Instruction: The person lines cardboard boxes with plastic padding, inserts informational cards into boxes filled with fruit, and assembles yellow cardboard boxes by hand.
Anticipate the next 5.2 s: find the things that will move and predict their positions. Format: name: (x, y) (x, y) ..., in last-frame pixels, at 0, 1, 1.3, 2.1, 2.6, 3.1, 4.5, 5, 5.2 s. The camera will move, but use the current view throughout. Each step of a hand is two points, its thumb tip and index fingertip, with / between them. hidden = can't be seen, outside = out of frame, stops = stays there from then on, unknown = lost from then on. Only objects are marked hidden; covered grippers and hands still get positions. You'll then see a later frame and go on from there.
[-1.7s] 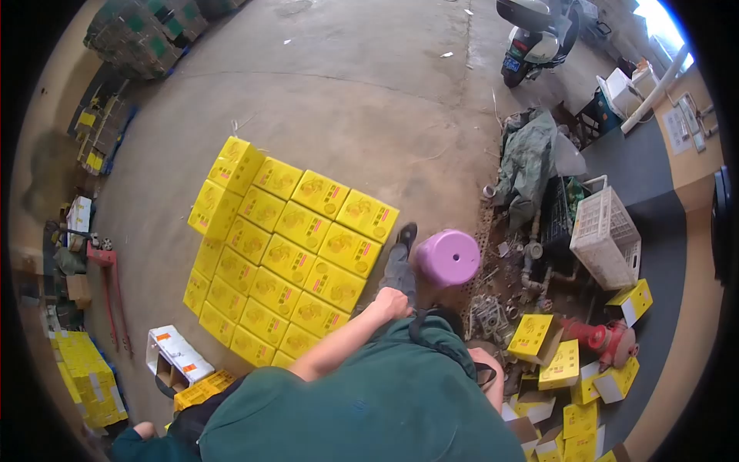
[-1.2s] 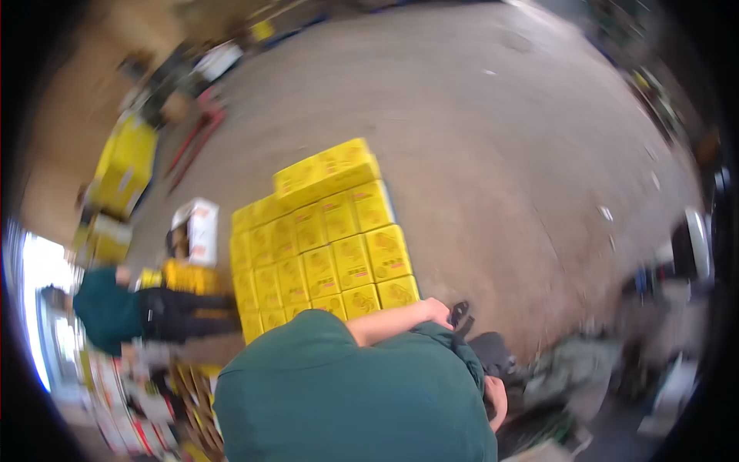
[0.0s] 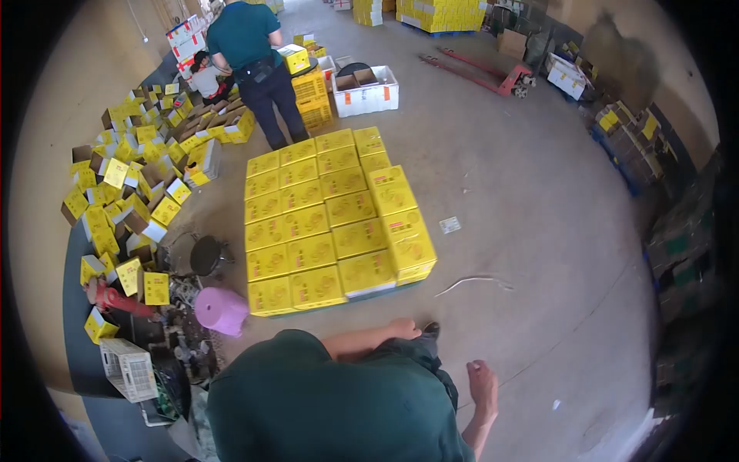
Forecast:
pair of open yellow cardboard boxes holding packets and cards: (357, 80) (357, 80) (357, 80) (357, 80) hidden hidden (490, 77) (556, 141) (580, 165)
left hand: (418, 334)/(407, 334) (471, 156)/(466, 166) (430, 153)/(436, 160) (365, 74)/(364, 79) unknown
right hand: (471, 365)/(476, 363) (501, 81)/(503, 86) (459, 77)/(460, 81) (410, 59)/(415, 63) unknown

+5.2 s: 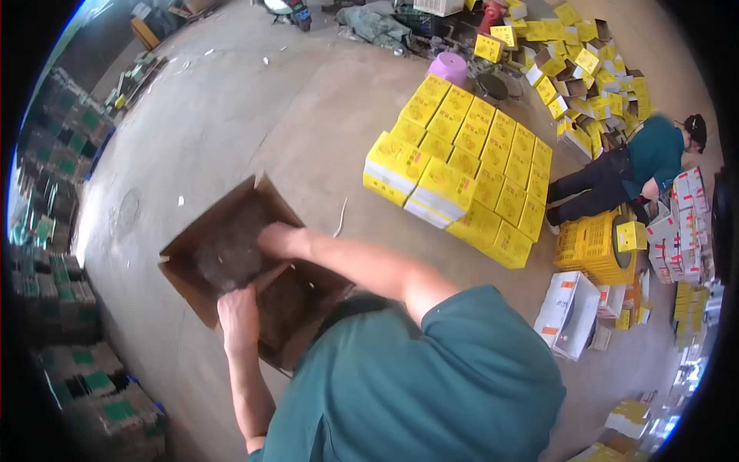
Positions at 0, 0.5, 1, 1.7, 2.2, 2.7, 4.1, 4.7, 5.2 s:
pair of open yellow cardboard boxes holding packets and cards: (260, 275) (272, 108) (332, 39) outside outside (500, 17) (615, 80) (625, 83) (628, 99)
left hand: (251, 296)/(252, 295) (255, 111)/(258, 112) (320, 31)/(324, 33) outside outside (497, 7)/(497, 7) (616, 71)/(616, 71) (627, 74)/(625, 72) (630, 92)/(629, 91)
right hand: (268, 251)/(269, 246) (282, 110)/(294, 109) (345, 42)/(345, 44) (457, 20)/(456, 28) (459, 45)/(453, 54) (502, 69)/(502, 78) (619, 149)/(619, 153) (620, 150)/(619, 150) (609, 143)/(608, 148)

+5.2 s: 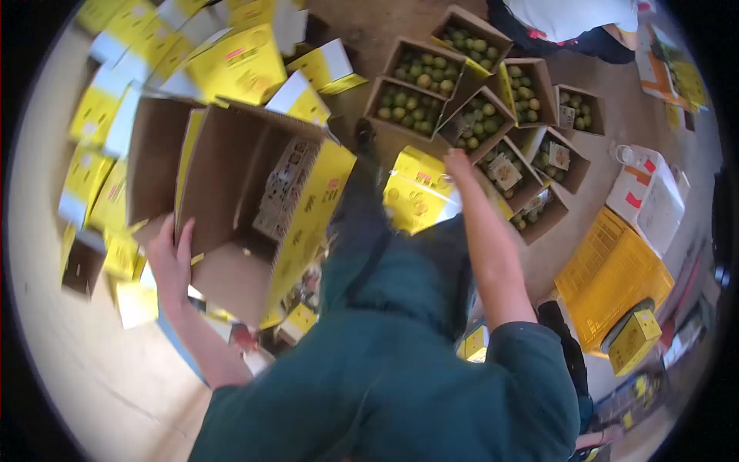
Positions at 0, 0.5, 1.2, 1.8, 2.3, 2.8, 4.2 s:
pair of open yellow cardboard boxes holding packets and cards: (237, 202) (335, 121) (400, 150) (389, 135) (387, 132) (413, 157) (445, 158)
small clear plastic packet: hidden hidden (440, 137) (455, 46) hidden hidden hidden
left hand: (190, 223)/(182, 215) (306, 150)/(316, 136) (378, 170)/(385, 163) (372, 160)/(377, 153) (369, 159)/(370, 155) (390, 176)/(395, 170) (421, 171)/(425, 168)
right hand: (441, 154)/(449, 150) (367, 96)/(363, 98) (434, 147)/(434, 127) (443, 61)/(447, 65) (376, 123)/(373, 118) (418, 146)/(412, 134) (540, 108)/(546, 104)

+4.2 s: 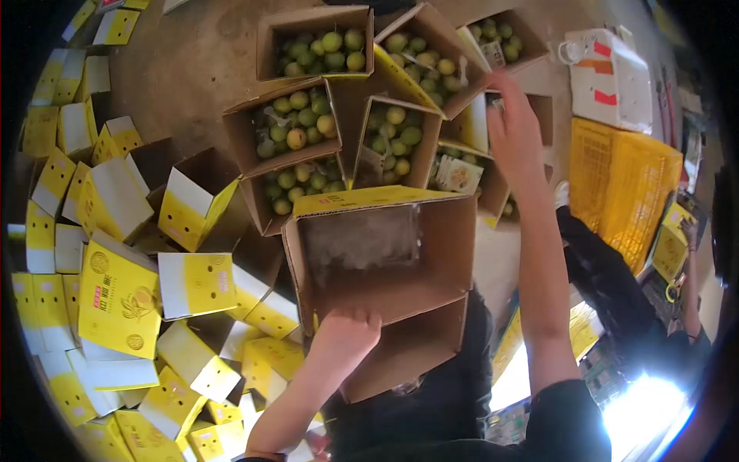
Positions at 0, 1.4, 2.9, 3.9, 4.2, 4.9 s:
pair of open yellow cardboard boxes holding packets and cards: (381, 283) (328, 282) (272, 269) (351, 328) (333, 316) (320, 321)
left hand: (363, 331)/(364, 321) (324, 342)/(324, 331) (266, 312)/(265, 299) (352, 366)/(346, 352) (338, 360)/(330, 348) (321, 356)/(314, 344)
right hand: (489, 111)/(495, 96) (343, 273)/(342, 238) (343, 359)/(339, 355) (389, 325)/(383, 304) (388, 311)/(395, 288) (344, 303)/(350, 288)

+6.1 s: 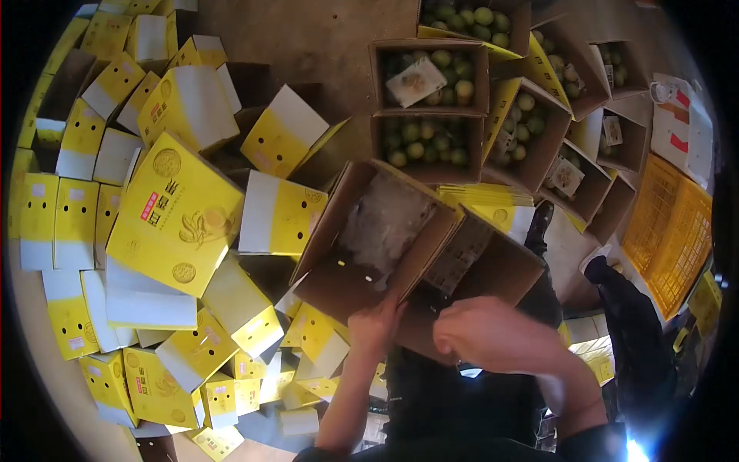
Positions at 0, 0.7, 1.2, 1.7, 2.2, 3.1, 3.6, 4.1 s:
pair of open yellow cardboard boxes holding packets and cards: (418, 254) (423, 262) (421, 255) (402, 259) (383, 262) (459, 272) (447, 239) (433, 260)
white printed information card: hidden hidden hidden (461, 256) (437, 138) stops
left hand: (404, 304)/(397, 293) (410, 302)/(405, 290) (412, 298)/(404, 292) (387, 303)/(381, 295) (373, 301)/(366, 294) (441, 312)/(435, 305) (440, 282)/(427, 286) (418, 309)/(405, 312)
right hand: (456, 324)/(459, 323) (448, 243)/(446, 238) (455, 257)/(458, 259) (482, 260)/(488, 252) (460, 123)/(461, 122) (469, 262)/(469, 256) (613, 87)/(612, 84) (609, 211)/(604, 214)

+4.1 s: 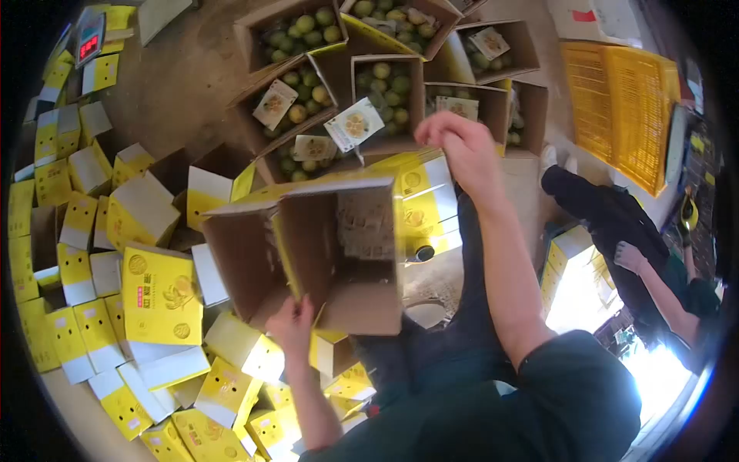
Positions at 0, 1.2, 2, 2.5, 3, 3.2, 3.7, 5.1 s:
pair of open yellow cardboard boxes holding packets and cards: (306, 256) (292, 238) (271, 232) (283, 239) (299, 229) (315, 230) (322, 237) (324, 234)
white printed information card: hidden hidden (314, 228) (295, 7) (276, 18) stops
open yellow box of passion fruit: (465, 112) (465, 112) (465, 112) (465, 112) (465, 112) (465, 112) (465, 112) (579, 96)
open yellow box of passion fruit: (494, 52) (494, 52) (494, 52) (494, 52) (494, 52) (494, 52) (512, 62) (572, 55)
left hand: (308, 297)/(302, 303) (307, 278)/(301, 286) (279, 269)/(276, 279) (288, 277)/(284, 285) (293, 278)/(287, 281) (309, 291)/(303, 285) (327, 293)/(310, 281) (339, 288)/(325, 272)
right hand: (421, 144)/(418, 149) (340, 243)/(336, 224) (309, 233)/(305, 221) (271, 24)/(284, 8) (490, 98)/(489, 82) (486, 89)/(487, 64) (500, 93)/(497, 93) (561, 107)/(563, 98)

